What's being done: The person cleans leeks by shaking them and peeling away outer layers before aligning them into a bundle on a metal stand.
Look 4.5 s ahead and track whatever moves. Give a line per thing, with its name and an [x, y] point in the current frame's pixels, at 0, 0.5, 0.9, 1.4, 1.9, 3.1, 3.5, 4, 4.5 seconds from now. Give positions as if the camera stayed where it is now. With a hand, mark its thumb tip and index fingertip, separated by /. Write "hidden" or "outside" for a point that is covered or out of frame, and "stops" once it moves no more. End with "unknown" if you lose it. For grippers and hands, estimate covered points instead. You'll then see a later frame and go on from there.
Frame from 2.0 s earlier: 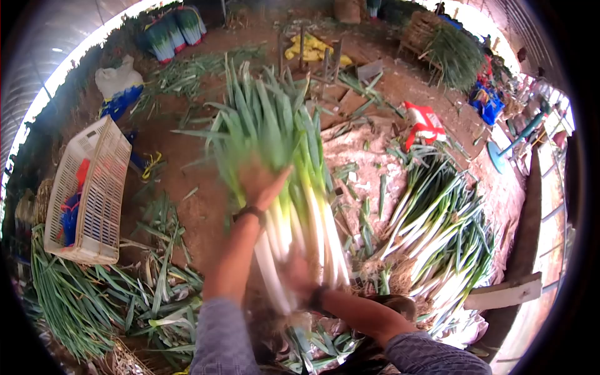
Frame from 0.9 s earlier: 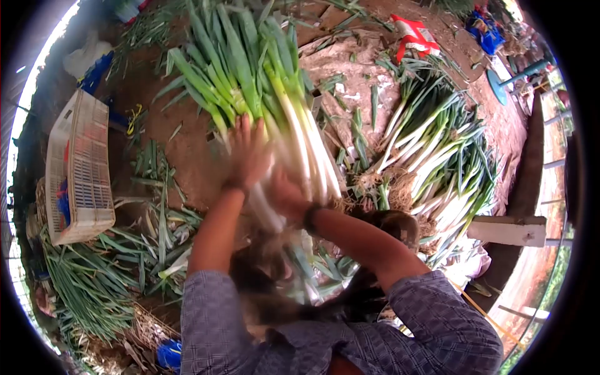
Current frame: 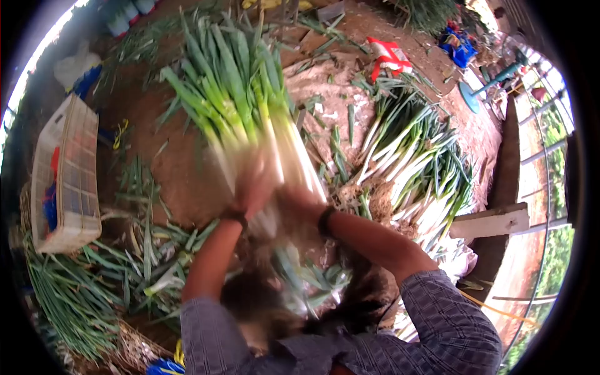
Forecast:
pair of leeks: hidden hidden hidden hidden [422, 156] [458, 154] [454, 205] [435, 249] [395, 260]
left hand: [273, 175]/[272, 154] [266, 146]/[262, 129] [291, 170]/[285, 146] [292, 171]/[289, 142] [290, 171]/[290, 141] [293, 172]/[292, 143] [375, 191]/[366, 192] [388, 308]/[380, 272] [344, 325]/[351, 290]
right hand: [282, 199]/[282, 193] [276, 205]/[275, 199] [380, 178]/[375, 175] [394, 171]/[408, 179] [408, 182]/[410, 187] [458, 182]/[447, 176] [424, 239]/[412, 235] [366, 324]/[355, 311] [401, 242]/[402, 223]

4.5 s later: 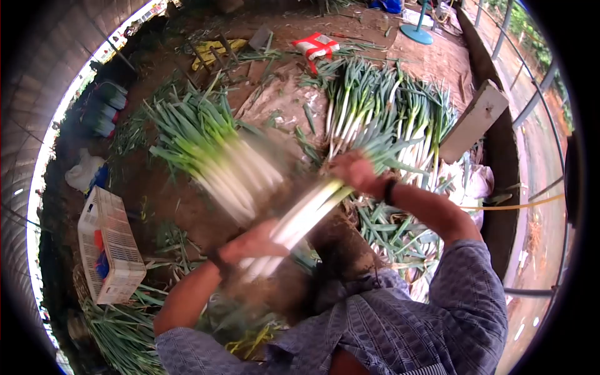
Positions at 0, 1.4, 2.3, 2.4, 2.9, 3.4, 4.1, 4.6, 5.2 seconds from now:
pair of leeks: [328, 194] [275, 275] [294, 206] [281, 200] [279, 109] [314, 129] [331, 117] [348, 122] [348, 95]
long outer leek leaf: hidden hidden hidden hidden [333, 117] [400, 131] [469, 140] hidden hidden
left hand: [288, 255]/[291, 228] [238, 274]/[235, 267] [173, 279]/[147, 266] [224, 268]/[206, 245] [278, 198]/[277, 197] [306, 206]/[308, 207] [320, 210]/[320, 210] [323, 225]/[326, 221] [320, 179]/[318, 167]
right hand: [336, 180]/[335, 166] [285, 283]/[273, 264] [310, 204]/[287, 199] [291, 192]/[270, 192] [288, 130]/[283, 131] [336, 108]/[333, 115] [457, 134]/[447, 130] [379, 171]/[375, 162] [340, 76]/[338, 81]

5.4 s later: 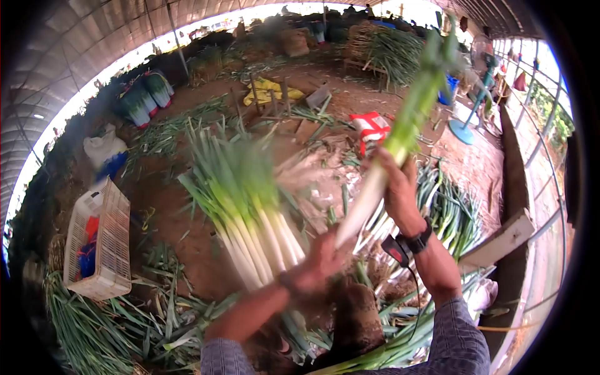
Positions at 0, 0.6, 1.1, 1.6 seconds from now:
pair of leeks: [389, 161] [257, 163] [262, 177] [273, 204]
left hand: [352, 240]/[349, 229] [272, 191]/[273, 193] [278, 204]/[276, 208] [290, 238]/[284, 247]
right hand: [377, 158]/[375, 152] [276, 197]/[280, 191] [279, 211]/[282, 210] [293, 248]/[301, 250]

